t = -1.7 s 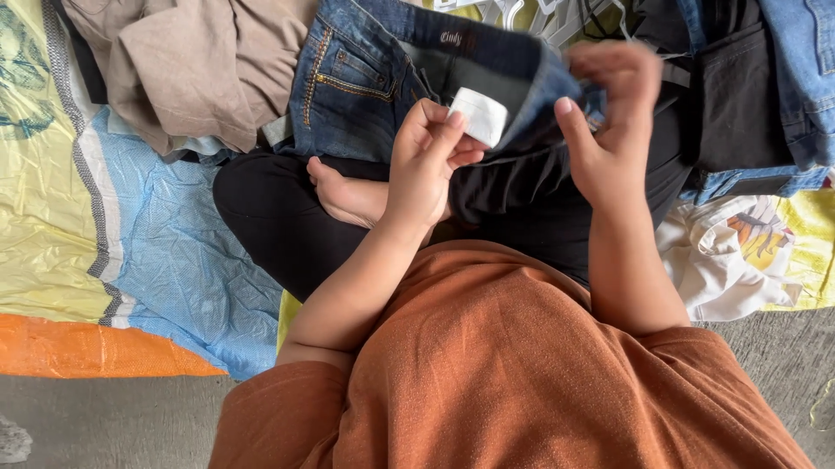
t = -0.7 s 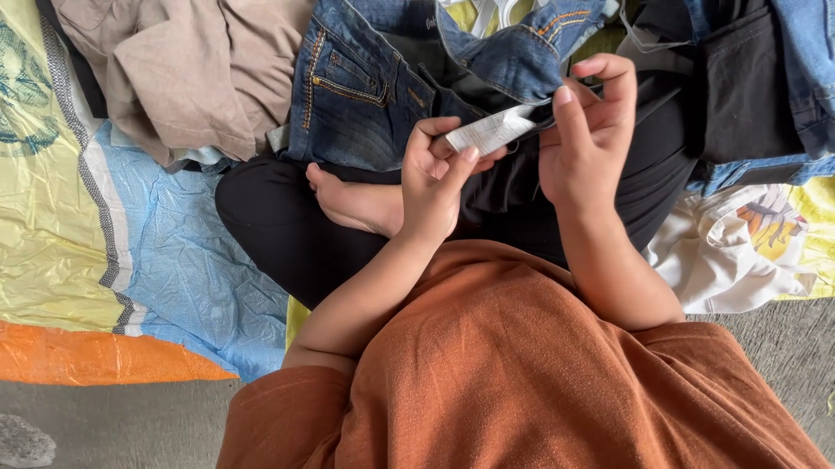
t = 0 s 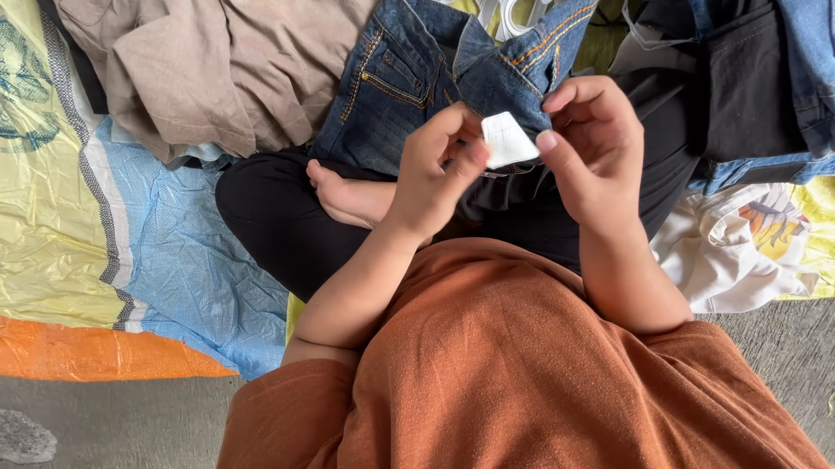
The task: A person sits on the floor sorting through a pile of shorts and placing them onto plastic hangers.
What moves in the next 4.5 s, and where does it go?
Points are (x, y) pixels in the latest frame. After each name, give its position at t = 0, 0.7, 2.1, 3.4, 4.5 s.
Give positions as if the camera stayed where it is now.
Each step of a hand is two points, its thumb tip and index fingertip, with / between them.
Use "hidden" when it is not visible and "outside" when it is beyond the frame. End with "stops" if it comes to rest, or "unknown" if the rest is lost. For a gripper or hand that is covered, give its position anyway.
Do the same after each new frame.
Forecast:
dark blue denim shorts: (444, 81) (451, 79) (468, 95) (470, 102) (471, 103)
left hand: (493, 149)/(487, 149) (510, 168)/(519, 133) (506, 189)/(512, 200) (511, 209)/(529, 199) (505, 192)/(519, 176)
right hand: (541, 134)/(554, 107) (575, 103)/(594, 92) (610, 118)/(653, 85) (614, 111)/(658, 81) (624, 118)/(666, 91)

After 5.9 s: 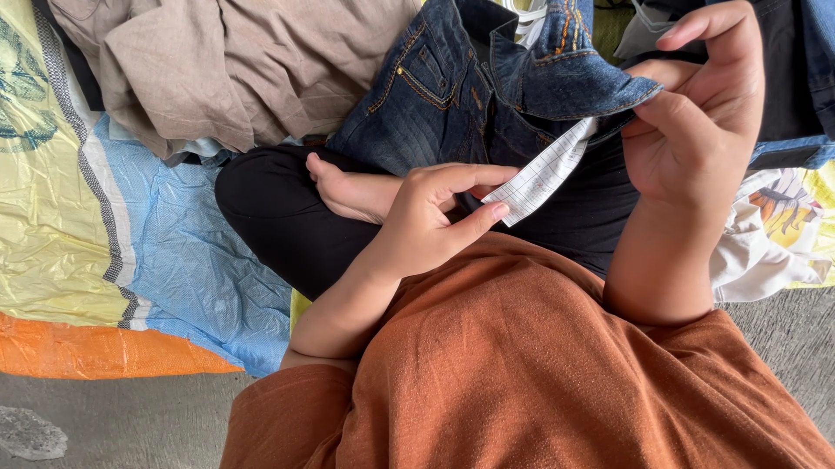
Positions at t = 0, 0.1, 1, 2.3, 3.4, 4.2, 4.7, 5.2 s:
dark blue denim shorts: (472, 91) (471, 92) (468, 87) outside outside (395, 49) stops
left hand: (506, 207)/(518, 176) (505, 208)/(518, 177) (490, 191)/(509, 158) outside (105, 223)/(111, 166) (256, 49)/(258, 72) (260, 54)/(255, 68) (259, 54)/(254, 76)
right hand: (643, 98)/(679, 50) (644, 97)/(678, 49) (615, 106)/(645, 52) outside outside outside (519, 30)/(539, 17) outside

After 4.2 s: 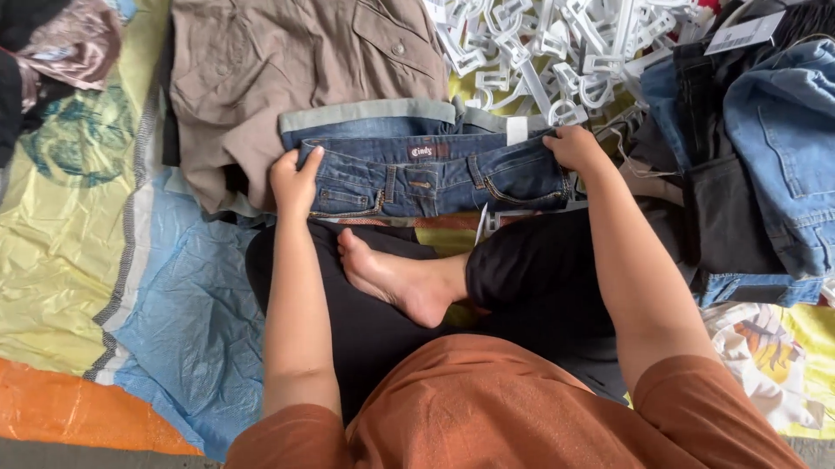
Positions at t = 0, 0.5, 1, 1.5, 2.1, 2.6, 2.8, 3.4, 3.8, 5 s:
dark blue denim shorts: (428, 167) (429, 171) (426, 170) (426, 171) (425, 178) (427, 171) (434, 166) (466, 136) (476, 133) (447, 139)
left hand: (320, 149)/(315, 165) (322, 153)/(314, 162) (323, 152)/(313, 167) (307, 148)/(303, 175) (341, 186)/(330, 171) (349, 173)/(341, 171) (449, 197)/(428, 166) (446, 151)/(439, 145) (482, 135)/(472, 117) (460, 175)/(458, 173)
right hand: (544, 141)/(551, 144) (527, 170)/(542, 163) (590, 91)/(591, 91) (582, 97)/(580, 97) (532, 172)/(534, 167) (551, 145)/(557, 141) (559, 138)/(566, 134) (603, 119)/(613, 119) (590, 123)/(608, 132) (479, 150)/(478, 146)

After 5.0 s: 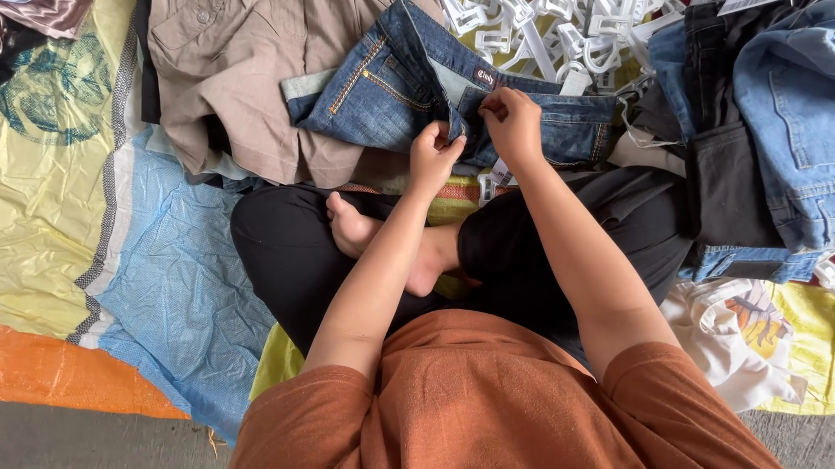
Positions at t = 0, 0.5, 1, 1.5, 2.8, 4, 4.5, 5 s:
left hand: (463, 137)/(461, 135) (467, 138)/(459, 134) (479, 145)/(467, 134) (471, 145)/(466, 144) (465, 134)/(462, 138) (470, 130)/(465, 135) (461, 132)/(459, 135) (463, 134)/(456, 135)
right hand: (484, 111)/(483, 106) (478, 128)/(481, 128) (483, 131)/(483, 131) (484, 140)/(482, 140) (481, 123)/(478, 121) (479, 114)/(481, 117) stops

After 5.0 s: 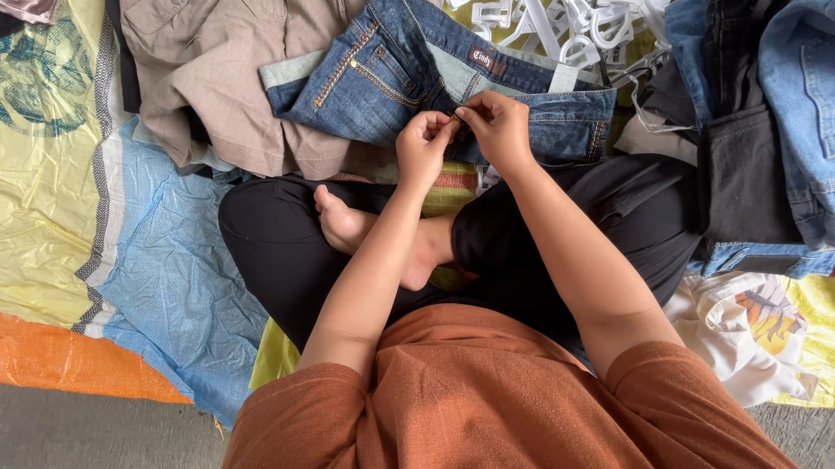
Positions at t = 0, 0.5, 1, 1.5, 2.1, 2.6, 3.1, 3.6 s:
dark blue denim shorts: (446, 89) (445, 87) (444, 89) (445, 89) (446, 86) (448, 88) (450, 94) (460, 99)
left hand: (455, 123)/(447, 123) (459, 117)/(455, 119) (454, 119)/(451, 121) (451, 119)/(453, 118) (449, 121)/(449, 119) (451, 124)/(452, 124) (447, 120)/(447, 119) (415, 30)/outside
right hand: (464, 104)/(466, 107) (471, 106)/(472, 105) (467, 107)/(471, 108) (472, 110)/(472, 106) (472, 119)/(469, 101) (470, 123)/(485, 93) (589, 79)/(605, 58) (573, 112)/(585, 99)

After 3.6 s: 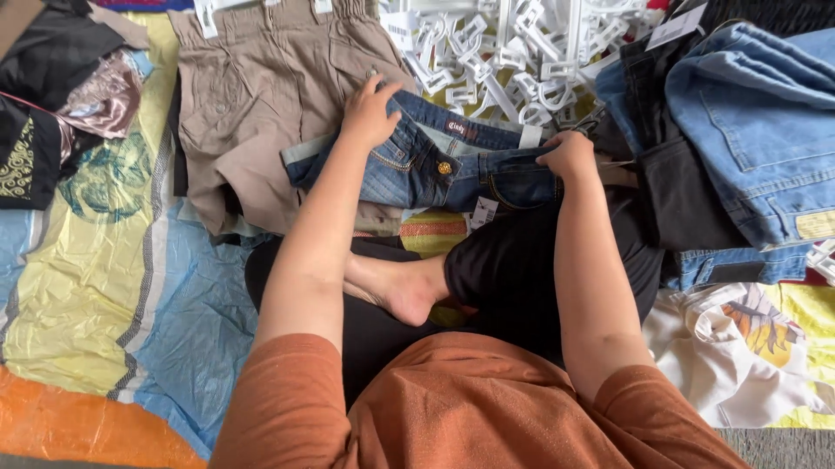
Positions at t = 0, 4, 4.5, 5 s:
dark blue denim shorts: (441, 159) (428, 223) (414, 113) (407, 97)
left hand: (398, 112)/(401, 84) (302, 199)/(288, 195) (224, 59)/(203, 45) (134, 89)/(100, 85)
right hand: (537, 160)/(546, 149) (601, 172)/(613, 168) (655, 12)/(707, 9) (777, 13)/outside

